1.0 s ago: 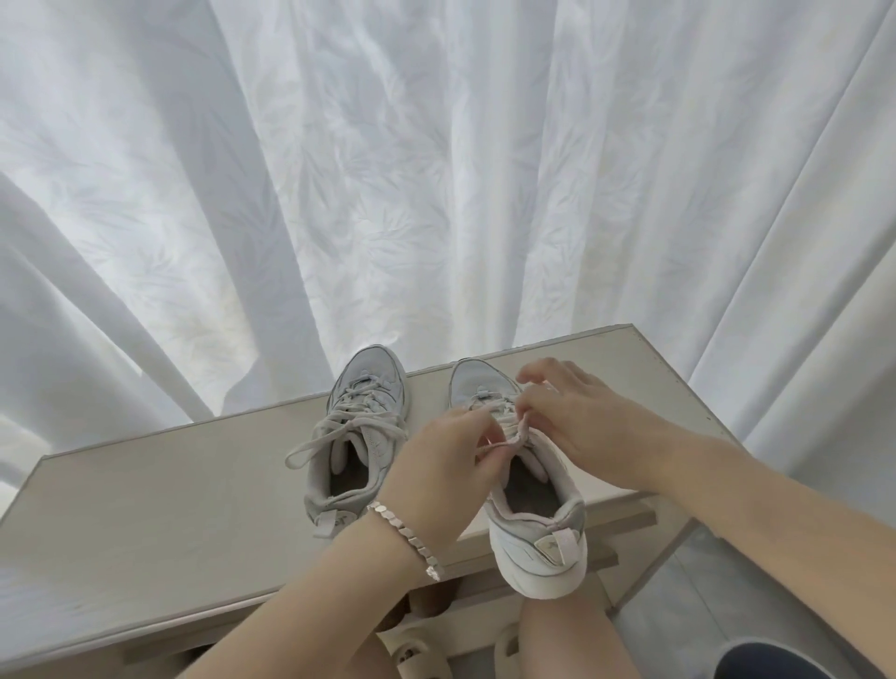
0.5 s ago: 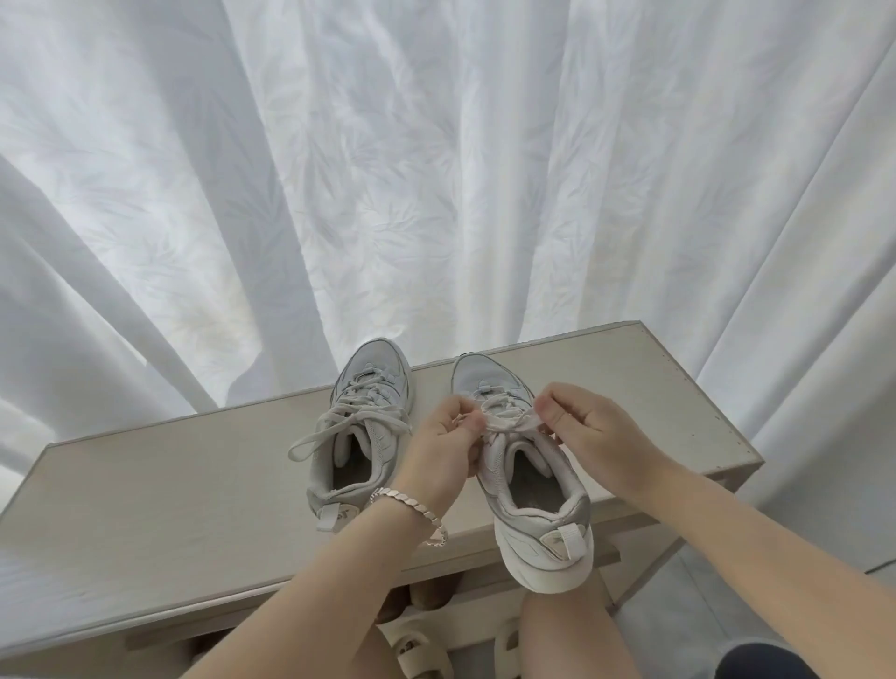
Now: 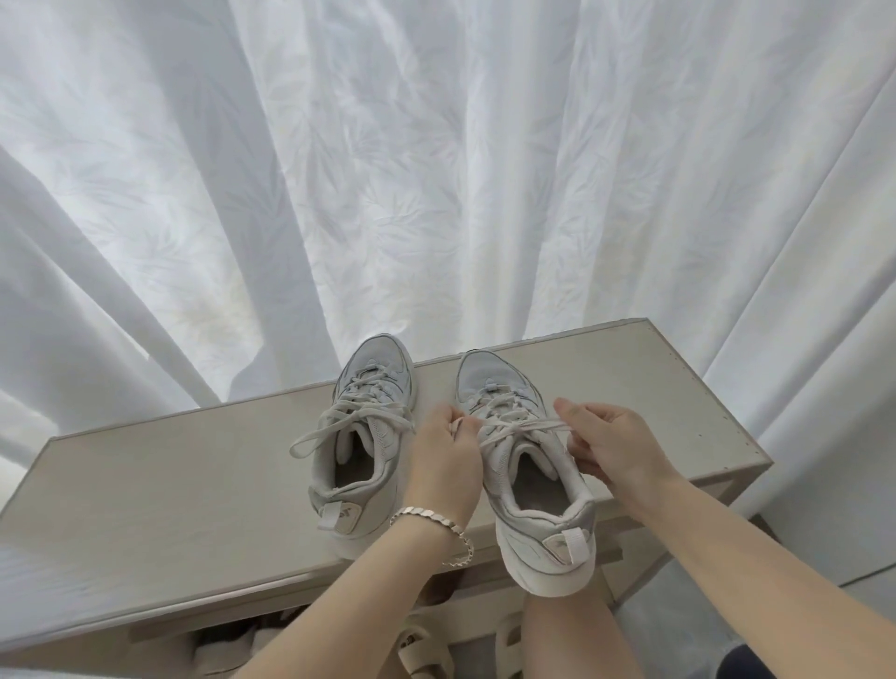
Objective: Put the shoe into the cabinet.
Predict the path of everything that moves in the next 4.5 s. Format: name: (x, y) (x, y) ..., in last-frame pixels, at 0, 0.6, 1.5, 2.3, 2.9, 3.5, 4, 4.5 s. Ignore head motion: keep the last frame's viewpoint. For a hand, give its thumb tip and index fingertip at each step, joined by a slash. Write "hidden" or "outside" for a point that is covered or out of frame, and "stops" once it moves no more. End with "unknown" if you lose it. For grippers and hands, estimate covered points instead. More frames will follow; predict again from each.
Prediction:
white and grey sneaker: (363, 437) (363, 437) (363, 437) (356, 454) outside outside (613, 558) (583, 521)
white and grey sneaker: (526, 470) (526, 469) (524, 469) (515, 468) outside outside (654, 551) (632, 516)
left hand: (469, 408)/(471, 433) (492, 419)/(474, 461) (452, 413)/(462, 418) (377, 519)/(351, 516) outside outside (602, 548)/(591, 526) (594, 536)/(540, 505)
right hand: (551, 401)/(592, 438) (587, 377)/(580, 412) (557, 395)/(551, 395) (521, 552)/(548, 521) outside outside (657, 567)/(666, 551) (619, 532)/(658, 514)

